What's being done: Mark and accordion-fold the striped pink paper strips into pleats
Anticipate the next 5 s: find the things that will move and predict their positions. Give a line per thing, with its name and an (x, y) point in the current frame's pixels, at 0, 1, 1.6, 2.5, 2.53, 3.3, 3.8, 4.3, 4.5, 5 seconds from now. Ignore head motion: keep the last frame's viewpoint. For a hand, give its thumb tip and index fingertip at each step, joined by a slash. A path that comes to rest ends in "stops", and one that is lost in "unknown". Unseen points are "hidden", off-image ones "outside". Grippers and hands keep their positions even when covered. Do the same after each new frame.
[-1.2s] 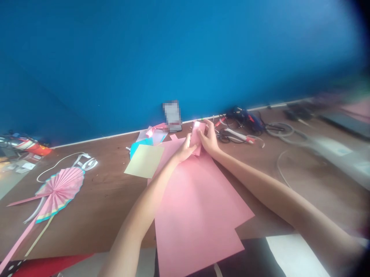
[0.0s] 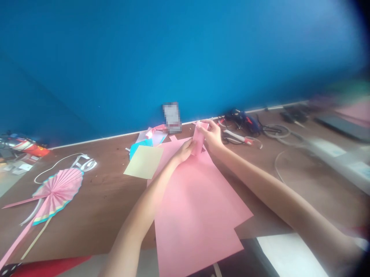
folded pink paper strip: (199, 138) (201, 134) (199, 134) (200, 134) (199, 134) (197, 132) (197, 132) (195, 131) stops
left hand: (198, 139)/(204, 141) (198, 140)/(203, 149) (196, 138)/(202, 142) (195, 139)/(202, 146) (195, 139)/(202, 145) (194, 137)/(198, 143) (193, 137)/(200, 143) (192, 136)/(197, 141) (192, 136)/(198, 140) (191, 136)/(196, 138)
right hand: (199, 126)/(201, 123) (202, 121)/(204, 119) (199, 128)/(195, 138) (206, 118)/(199, 127) (204, 120)/(198, 130) (195, 132)/(198, 141) (196, 136)/(202, 146) (194, 142)/(199, 151) (194, 144)/(199, 151) (194, 146)/(203, 152)

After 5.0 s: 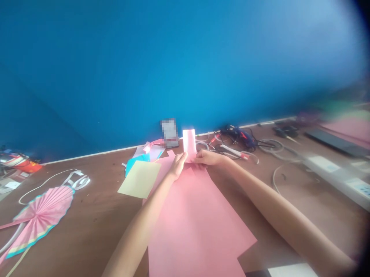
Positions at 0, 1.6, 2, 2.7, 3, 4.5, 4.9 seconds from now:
folded pink paper strip: (190, 145) (189, 149) (187, 151) (184, 151) (183, 152) stops
left hand: (188, 152)/(193, 153) (186, 151)/(186, 152) (184, 150)/(187, 155) (183, 150)/(187, 153) (183, 150)/(186, 153) (168, 147)/(174, 149) (180, 150)/(179, 148)
right hand: (191, 162)/(200, 168) (193, 147)/(195, 152) (192, 150)/(190, 148) (189, 157)/(183, 151) (188, 159)/(182, 154) (186, 158)/(187, 161) (188, 156)/(189, 161)

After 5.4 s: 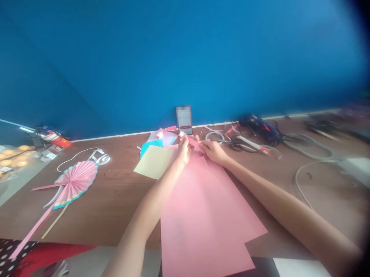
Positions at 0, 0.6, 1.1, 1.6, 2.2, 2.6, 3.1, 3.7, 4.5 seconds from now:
folded pink paper strip: (194, 142) (193, 146) (194, 143) (203, 153) (207, 155) (204, 155) (196, 148) (197, 139) (197, 140)
left hand: (186, 134)/(191, 136) (178, 135)/(185, 132) (189, 134)/(196, 135) (197, 137)/(203, 138) (202, 140)/(205, 141) (197, 137)/(202, 141) (186, 134)/(191, 137) (197, 137)/(199, 134) (198, 139)/(197, 137)
right hand: (202, 145)/(204, 152) (203, 148)/(204, 153) (199, 148)/(202, 151) (199, 150)/(203, 154) (199, 151)/(202, 155) (196, 150)/(198, 156) (200, 157)/(206, 161) (201, 153)/(214, 156) (203, 145)/(205, 144)

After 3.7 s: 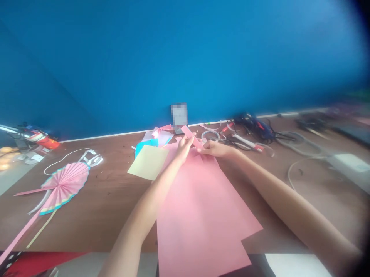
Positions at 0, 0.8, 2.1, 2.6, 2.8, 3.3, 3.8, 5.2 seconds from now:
left hand: (193, 137)/(195, 133) (194, 139)/(193, 137) (196, 139)/(197, 141) (197, 140)/(195, 139) (196, 140)/(195, 139) (198, 140)/(196, 137) (190, 135)/(193, 136) (192, 140)/(188, 134)
right hand: (197, 153)/(210, 156) (199, 145)/(201, 143) (199, 145)/(200, 144) (200, 145)/(200, 146) (200, 144)/(200, 145) (199, 144)/(199, 144) (199, 144)/(199, 144) (209, 139)/(205, 140)

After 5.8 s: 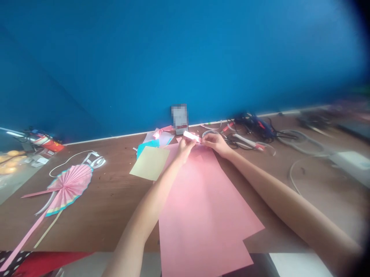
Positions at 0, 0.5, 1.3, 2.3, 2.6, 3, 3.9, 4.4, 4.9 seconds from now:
left hand: (197, 139)/(194, 134) (195, 138)/(193, 136) (188, 134)/(191, 137) (196, 138)/(195, 139) (192, 135)/(195, 139) (187, 134)/(193, 137) (193, 136)/(196, 138) stops

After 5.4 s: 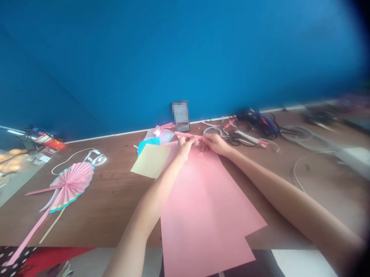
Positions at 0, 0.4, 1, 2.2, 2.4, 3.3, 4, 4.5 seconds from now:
folded pink paper strip: (190, 136) (191, 133) (195, 137) (199, 134) (200, 134) (200, 135) (197, 132) (201, 133)
right hand: (202, 139)/(201, 145) (203, 138)/(199, 140) (202, 139)/(206, 148) (200, 142)/(203, 147) (200, 142)/(202, 147) (200, 142)/(202, 145) (204, 138)/(205, 136) (203, 138)/(205, 140)

